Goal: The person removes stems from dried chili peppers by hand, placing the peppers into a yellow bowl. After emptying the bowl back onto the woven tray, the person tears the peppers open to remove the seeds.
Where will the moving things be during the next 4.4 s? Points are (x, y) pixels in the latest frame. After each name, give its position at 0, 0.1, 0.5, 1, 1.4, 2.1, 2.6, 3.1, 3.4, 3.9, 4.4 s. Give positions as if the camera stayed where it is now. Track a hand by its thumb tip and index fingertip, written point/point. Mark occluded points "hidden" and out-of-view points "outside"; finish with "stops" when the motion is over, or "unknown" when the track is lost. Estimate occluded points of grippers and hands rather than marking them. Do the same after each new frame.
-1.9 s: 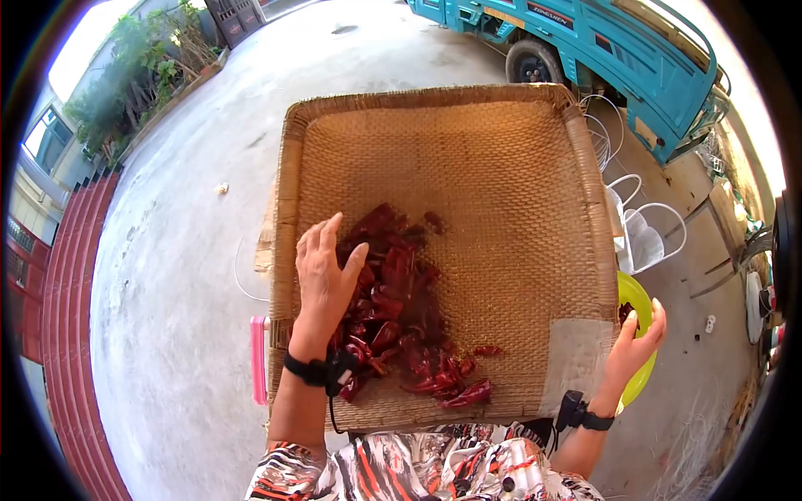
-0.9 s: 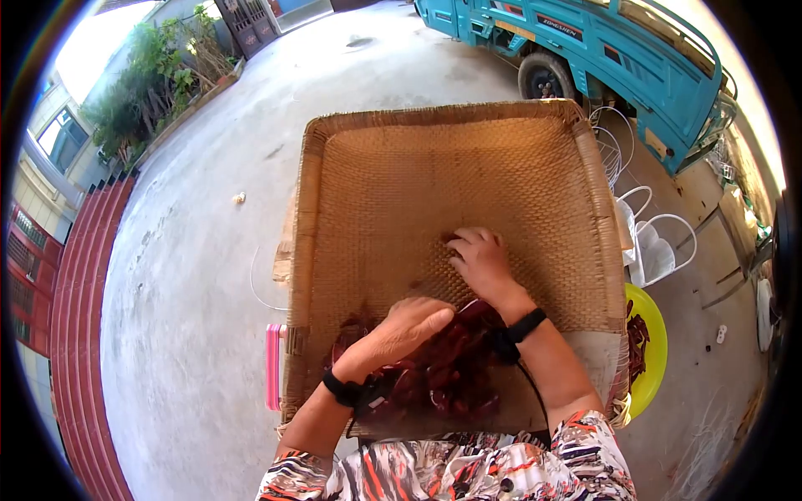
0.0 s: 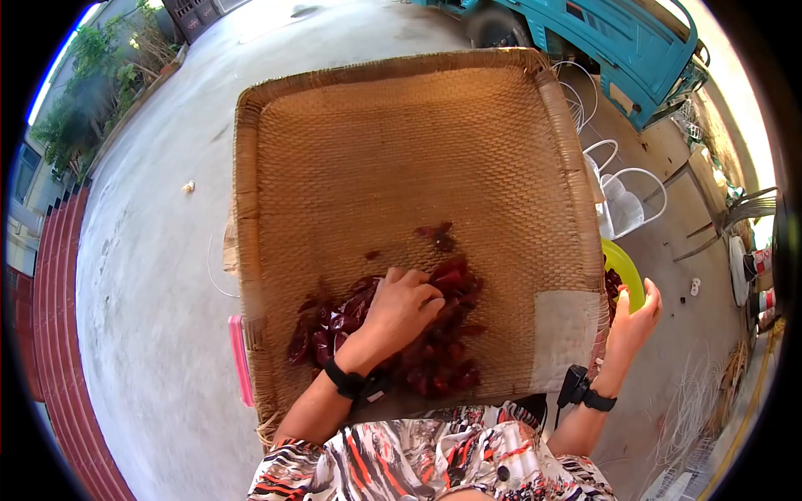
dried red chili pepper: hidden (451, 305) (463, 308) (626, 295) hidden hidden hidden hidden hidden hidden hidden
dried red chili pepper: hidden hidden hidden hidden (478, 297) (621, 297) hidden hidden hidden hidden hidden
dried red chili pepper: hidden hidden hidden hidden hidden (458, 307) (453, 313) (615, 276) hidden hidden hidden
left hand: (438, 304)/(436, 296) (442, 304)/(442, 295) (446, 327)/(451, 320) (448, 314)/(446, 287) (453, 320)/(462, 304) (450, 333)/(456, 314) (450, 315)/(449, 308) (467, 370)/(489, 344) (464, 382)/(481, 363) (458, 369)/(473, 354) (459, 326)/(457, 312)
right hand: (634, 290)/(651, 282) (610, 287)/(624, 273) (475, 308)/(468, 300) (635, 295)/(646, 284) (497, 309)/(498, 288) (640, 301)/(649, 293) (465, 338)/(470, 305) (613, 294)/(630, 279) (614, 304)/(628, 289) (498, 335)/(500, 317) (472, 347)/(470, 328)

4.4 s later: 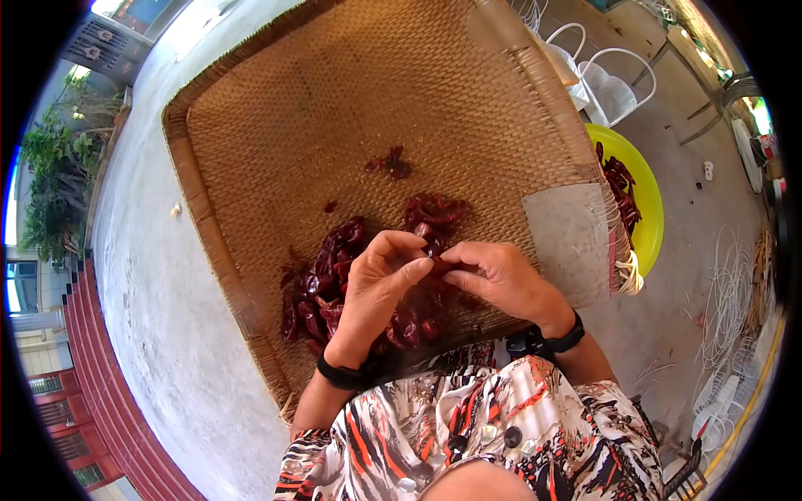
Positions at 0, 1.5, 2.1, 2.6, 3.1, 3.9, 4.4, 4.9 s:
dried red chili pepper: (441, 266) (479, 215) hidden hidden hidden hidden hidden hidden
dried red chili pepper: hidden hidden hidden hidden hidden (386, 164) (375, 210) hidden
left hand: (424, 259)/(419, 243) (426, 253)/(416, 230) (444, 269)/(437, 217) (436, 271)/(437, 263) (320, 269)/(294, 248) (357, 217)/(359, 208) (355, 213)/(365, 209) (391, 237)/(383, 215)
right hand: (449, 278)/(443, 257) (516, 202)/(509, 200) (542, 206)/(529, 201) (456, 284)/(451, 264) (592, 181)/(610, 155) (388, 175)/(379, 149) (372, 216)/(372, 207) (628, 167)/(638, 159)

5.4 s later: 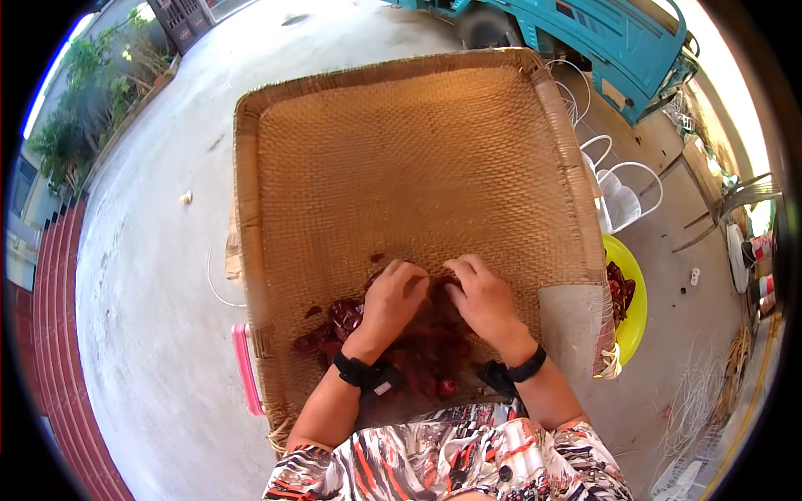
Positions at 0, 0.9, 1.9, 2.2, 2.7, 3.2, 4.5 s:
dried red chili pepper: hidden hidden (440, 300) (469, 301) hidden hidden hidden
left hand: (425, 284)/(419, 279) (437, 291)/(428, 274) (445, 310)/(444, 294) (458, 319)/(455, 303) (427, 309)/(427, 289) (427, 317)/(428, 302) (424, 310)/(418, 296)
right hand: (453, 286)/(451, 270) (562, 278)/(569, 260) (526, 303)/(532, 281) (489, 307)/(489, 294) (582, 293)/(588, 276) (470, 301)/(467, 294) (489, 319)/(492, 313)

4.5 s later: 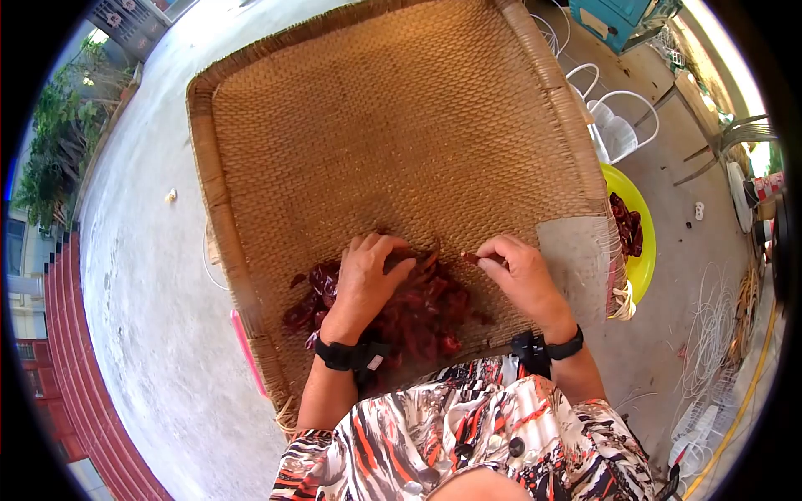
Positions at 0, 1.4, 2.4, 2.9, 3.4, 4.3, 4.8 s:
dried red chili pepper: (399, 259) (405, 252) (409, 238) (458, 256) hidden hidden hidden
dried red chili pepper: hidden hidden hidden hidden (367, 268) (434, 273) (647, 222)
left hand: (409, 262)/(400, 247) (402, 259)/(401, 241) (404, 247)/(394, 221) (426, 280)/(426, 249) (364, 285)/(361, 258) (411, 287)/(409, 268) (399, 274)/(396, 261)
right hand: (482, 264)/(485, 257) (454, 273)/(462, 264) (601, 206)/(576, 198) (481, 254)/(476, 249) (621, 218)/(603, 206) (462, 265)/(456, 260) (641, 223)/(621, 204)

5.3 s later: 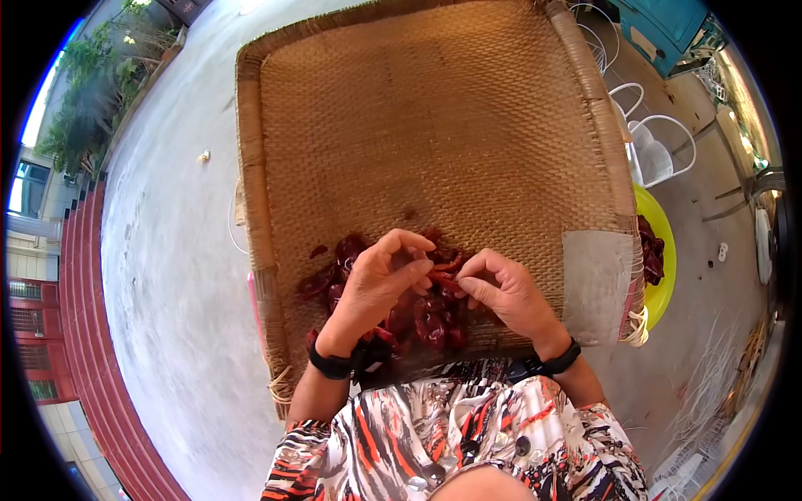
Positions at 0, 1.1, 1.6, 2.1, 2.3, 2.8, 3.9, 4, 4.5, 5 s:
dried red chili pepper: hidden hidden (428, 267) (656, 218) (653, 245) hidden hidden hidden hidden hidden
dried red chili pepper: hidden hidden hidden hidden (383, 256) (425, 256) hidden hidden hidden hidden
dried red chili pepper: hidden hidden hidden hidden hidden hidden (374, 330) (380, 310) (426, 302) (667, 241)
left hand: (430, 262)/(430, 250) (378, 264)/(372, 248) (411, 279)/(406, 265) (374, 259)/(368, 243) (389, 268)/(379, 248) (412, 268)/(411, 244) (351, 346)/(355, 331) (360, 334)/(361, 317) (391, 338)/(393, 317) (370, 383)/(367, 365)
right hand: (462, 284)/(461, 280) (502, 243)/(490, 232) (437, 270)/(432, 257) (664, 237)/(669, 226) (665, 247)/(676, 238) (451, 261)/(448, 236) (581, 237)/(583, 221) (509, 268)/(506, 243) (449, 311)/(444, 292) (671, 251)/(676, 246)

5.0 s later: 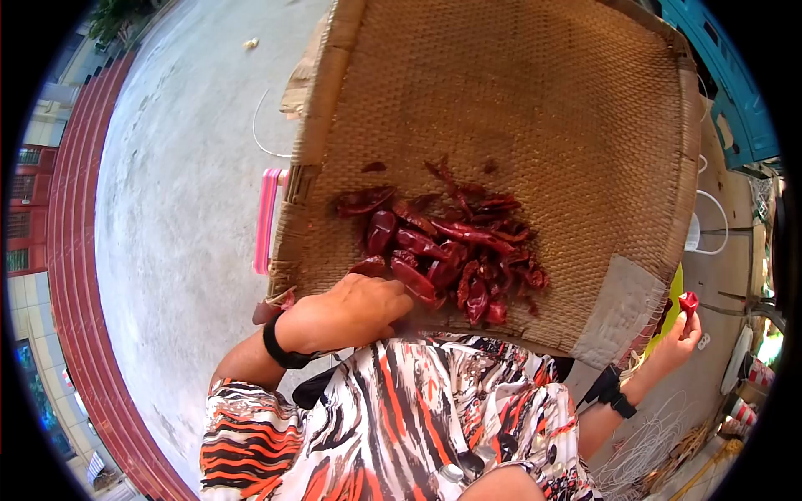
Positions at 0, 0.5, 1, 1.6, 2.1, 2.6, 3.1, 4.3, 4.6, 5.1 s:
dried red chili pepper: hidden (497, 274) (679, 281) hidden hidden hidden hidden hidden hidden hidden
dried red chili pepper: hidden hidden (428, 290) (485, 267) (596, 245) hidden hidden hidden hidden hidden
dried red chili pepper: hidden hidden hidden hidden hidden (381, 259) (511, 281) hidden hidden hidden
dried red chili pepper: hidden hidden hidden hidden hidden hidden hidden (507, 252) (524, 258) (675, 266)
left hand: (391, 330)/(395, 309) (480, 284)/(491, 263) (413, 292)/(423, 273) (470, 282)/(472, 263) (412, 247)/(416, 220) (369, 273)/(359, 260) (494, 302)/(493, 282) (477, 259)/(478, 238) (496, 262)/(499, 252) (454, 200)/(456, 186)
right hand: (689, 312)/(693, 310) (503, 292)/(509, 253) (677, 294)/(683, 287) (507, 295)/(513, 255) (616, 257)/(619, 252) (679, 294)/(684, 288) (509, 292)/(517, 271) (537, 260)/(541, 232) (553, 262)/(547, 251) (679, 286)/(686, 286)

